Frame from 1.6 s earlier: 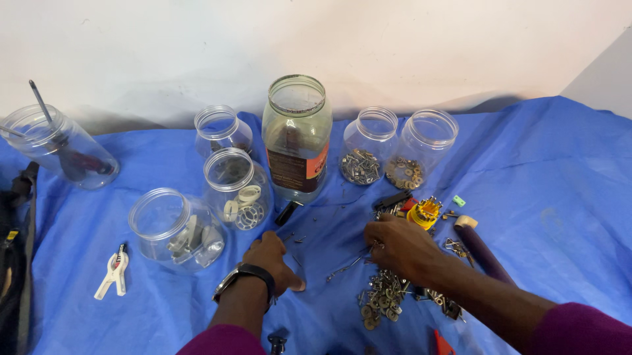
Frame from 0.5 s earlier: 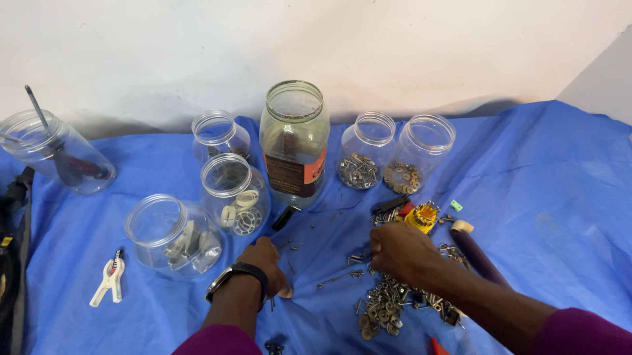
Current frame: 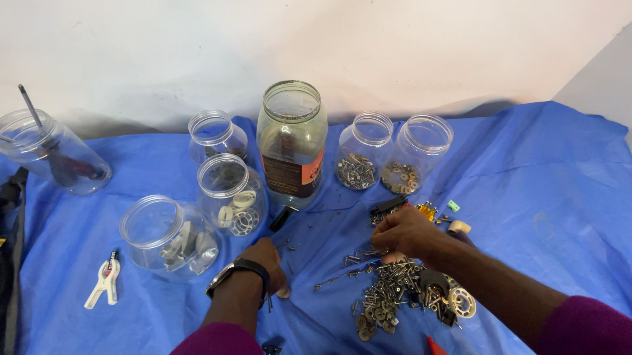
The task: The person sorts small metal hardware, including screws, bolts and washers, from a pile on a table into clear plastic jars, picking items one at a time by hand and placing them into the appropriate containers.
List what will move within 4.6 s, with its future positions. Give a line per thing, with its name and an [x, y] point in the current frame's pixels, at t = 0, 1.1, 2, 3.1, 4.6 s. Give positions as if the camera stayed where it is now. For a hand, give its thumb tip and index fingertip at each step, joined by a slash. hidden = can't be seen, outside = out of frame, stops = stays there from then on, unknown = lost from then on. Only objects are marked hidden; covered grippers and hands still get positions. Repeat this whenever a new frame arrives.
small metal screwdriver bit: [378, 251] [351, 230] [355, 236] [428, 205] [432, 203]
left hand: [285, 296]/[271, 261] [348, 229]/[349, 229] [352, 237]/[349, 237] [392, 224]/[391, 215] [432, 226]/[417, 208]
right hand: [373, 243]/[376, 243] [359, 230]/[352, 227] [359, 236]/[358, 234] [436, 203]/[433, 201] [442, 205]/[443, 205]

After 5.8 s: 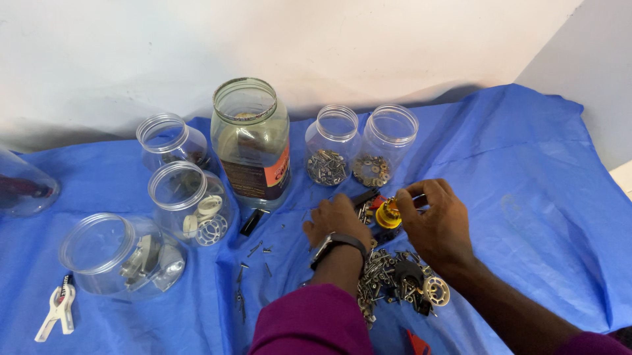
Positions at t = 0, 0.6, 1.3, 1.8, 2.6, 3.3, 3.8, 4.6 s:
small metal screwdriver bit: hidden hidden hidden hidden [315, 247] [324, 235] [347, 213] [397, 202]
left hand: [355, 222]/[342, 203] [306, 260]/[295, 251] [303, 256]/[298, 245] [290, 264]/[278, 245] [290, 271]/[277, 248] [319, 237]/[317, 234] [345, 214]/[342, 214] [392, 218]/[386, 206]
right hand: [398, 193]/[407, 197] [329, 254]/[321, 244] [323, 258]/[311, 249] [297, 253]/[314, 248] [319, 251]/[335, 253] [327, 235]/[326, 230] [355, 209]/[355, 212] [406, 205]/[406, 205]

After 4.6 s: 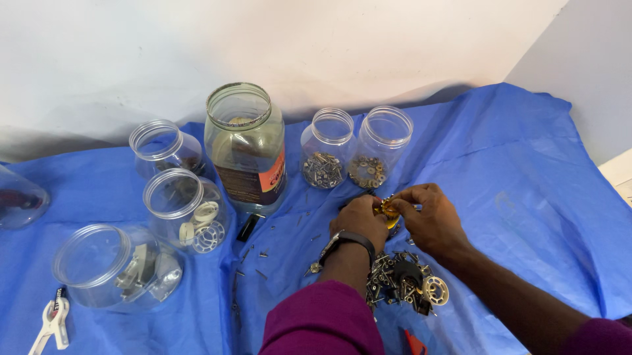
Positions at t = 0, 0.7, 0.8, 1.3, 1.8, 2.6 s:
left hand: [384, 216]/[377, 204] [385, 224]/[382, 206] [386, 226]/[382, 209] [392, 224]/[389, 211] [387, 226]/[386, 211] [387, 229]/[386, 210]
right hand: [397, 203]/[397, 203] [391, 205]/[394, 204] [391, 207]/[394, 206] [385, 210]/[391, 210] [389, 202]/[393, 203] [390, 209]/[391, 209]

